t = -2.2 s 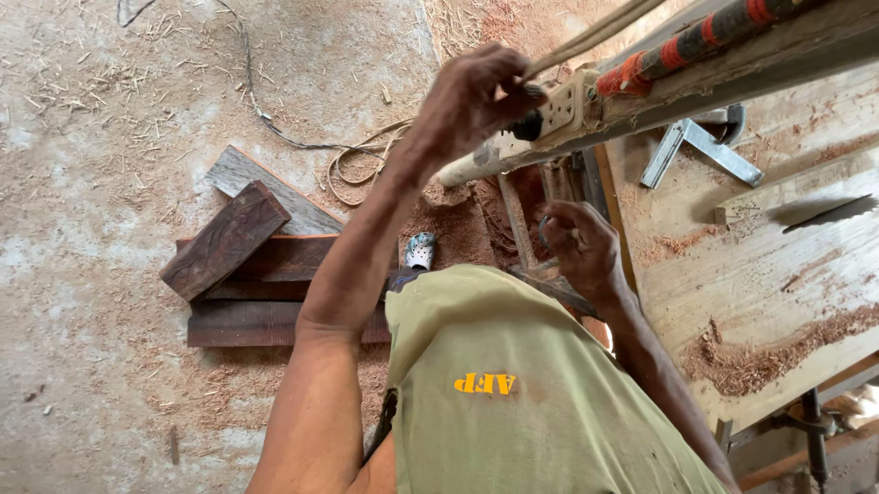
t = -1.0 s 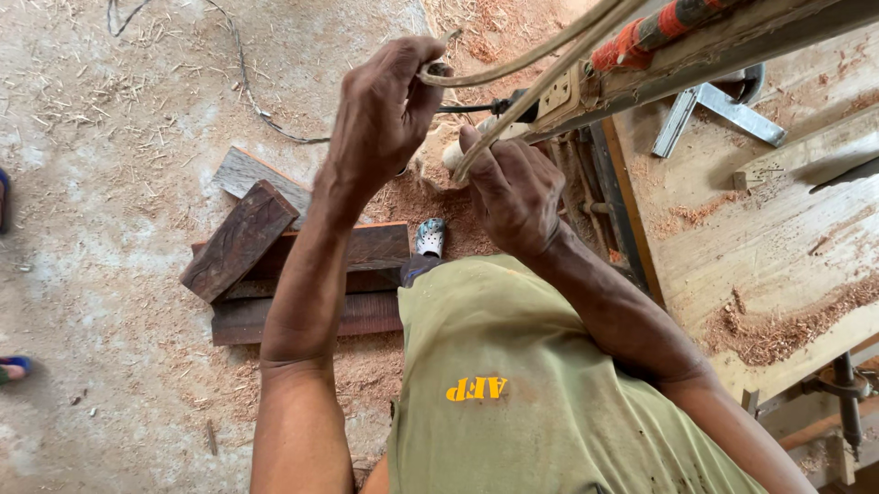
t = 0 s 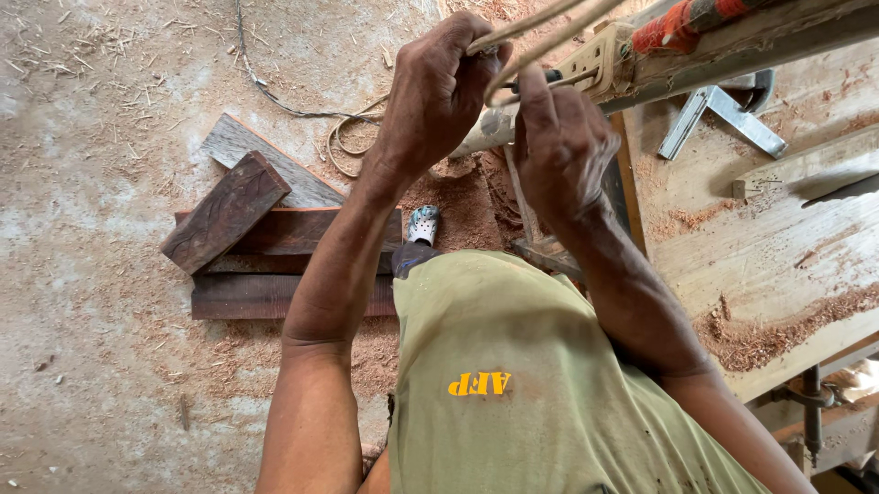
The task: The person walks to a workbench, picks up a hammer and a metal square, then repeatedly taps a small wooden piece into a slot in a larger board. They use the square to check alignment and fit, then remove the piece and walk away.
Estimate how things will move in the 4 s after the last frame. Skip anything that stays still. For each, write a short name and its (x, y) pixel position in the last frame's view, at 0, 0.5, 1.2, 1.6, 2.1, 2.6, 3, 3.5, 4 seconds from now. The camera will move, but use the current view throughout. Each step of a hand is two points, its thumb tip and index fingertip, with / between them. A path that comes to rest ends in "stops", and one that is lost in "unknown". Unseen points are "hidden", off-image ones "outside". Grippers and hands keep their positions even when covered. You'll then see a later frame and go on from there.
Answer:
beige electrical cable: (515, 29) (475, 8) (471, 10) (476, 12) (486, 1) (553, 31) (464, 43) (462, 44) (338, 43)
beige electrical cable: (505, 75) (493, 62) (489, 64) (485, 66) (493, 57) (484, 45) (471, 79) stops
left hand: (496, 44)/(490, 53) (504, 17)/(522, 11) (498, 31)/(519, 32) (505, 29)/(525, 37) (526, 23)/(537, 34) (538, 16)/(544, 30) (525, 80)/(523, 15) (503, 65)/(506, 32) (362, 86)/(362, 74)
right hand: (525, 93)/(532, 63) (513, 97)/(532, 69) (513, 99)/(524, 70) (513, 99)/(521, 72) (514, 98)/(528, 72) (518, 90)/(547, 52) (544, 206)/(554, 191) (551, 281)/(559, 271) (572, 305)/(579, 296)

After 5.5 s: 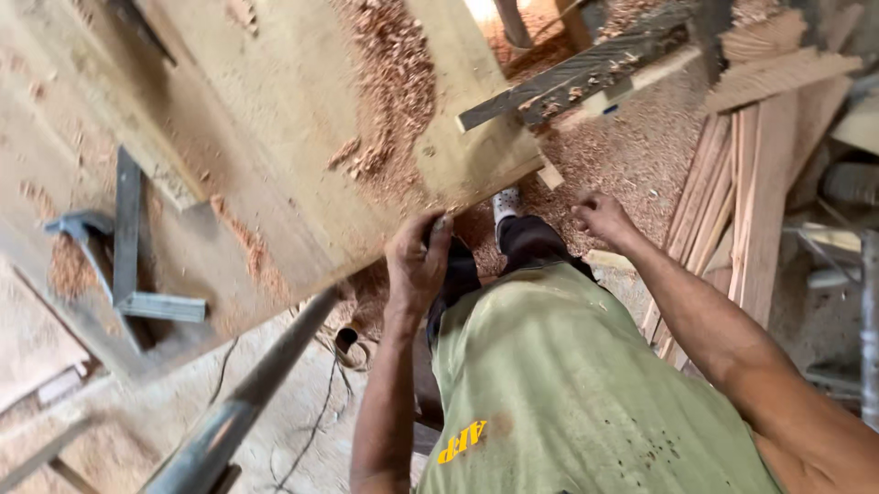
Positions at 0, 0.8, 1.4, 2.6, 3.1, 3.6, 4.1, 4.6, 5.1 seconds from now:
small bent metal wrench: hidden hidden (590, 1) (585, 6) outside (573, 127) hidden hidden hidden
left hand: (446, 220)/(442, 211) outside outside outside outside (573, 120)/(566, 108) (435, 319)/(433, 314) (514, 376)/(521, 373) (558, 356)/(566, 352)
right hand: (564, 200)/(565, 195) (662, 25)/(633, 56) (644, 28)/(628, 49) (643, 31)/(642, 53) (625, 66)/(633, 76) (589, 182)/(595, 191) (504, 243)/(510, 227) (465, 255)/(451, 241) (439, 280)/(426, 270)

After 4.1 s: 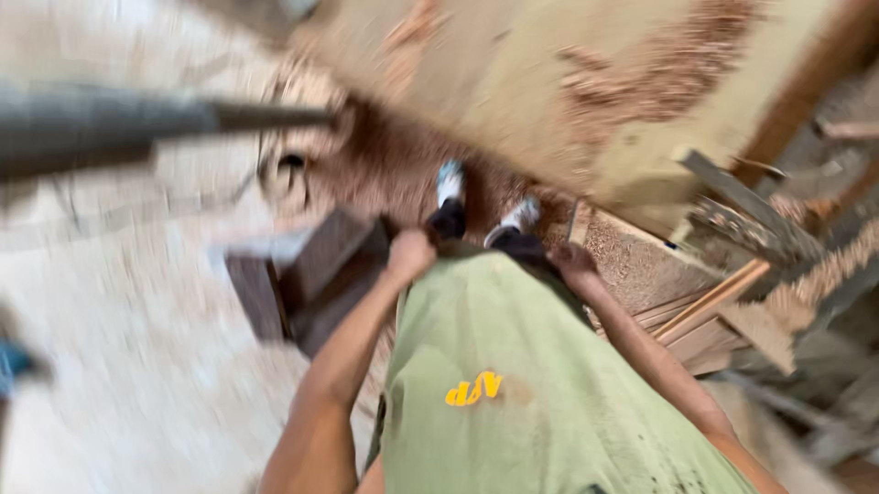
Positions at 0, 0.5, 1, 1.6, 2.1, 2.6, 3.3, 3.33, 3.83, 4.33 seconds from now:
left hand: (435, 241)/(434, 235) (431, 335)/(434, 337) (472, 353)/(475, 354) (438, 392)/(446, 388) (371, 430)/(376, 424) (505, 441)/(511, 433) (566, 459)/(573, 446) (567, 466)/(573, 453) outside/(625, 491) (595, 411)/(596, 407)
right hand: (541, 248)/(551, 241) (506, 224)/(504, 203) (470, 219)/(465, 200) (461, 240)/(469, 227) (442, 313)/(452, 302) (343, 315)/(344, 302) (413, 391)/(410, 370) (416, 393)/(412, 373) (465, 479)/(458, 461) outside

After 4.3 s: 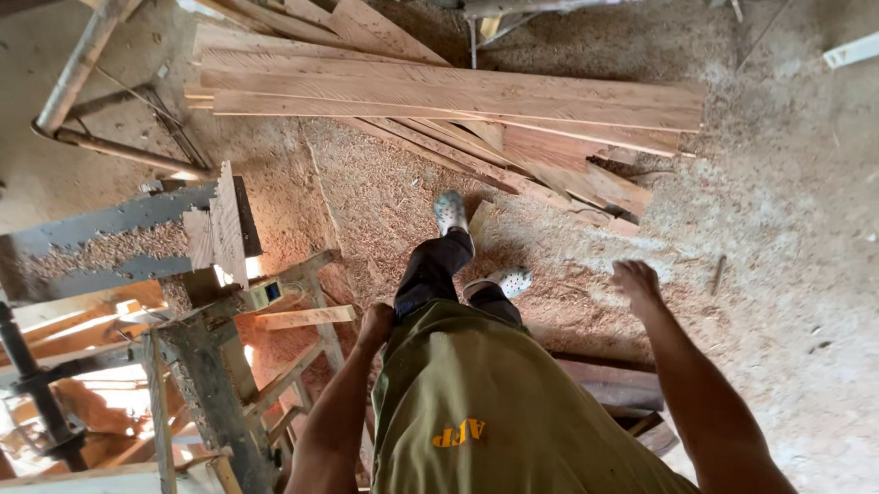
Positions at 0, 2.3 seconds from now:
left hand: (402, 309)/(399, 308) (383, 182)/(396, 194)

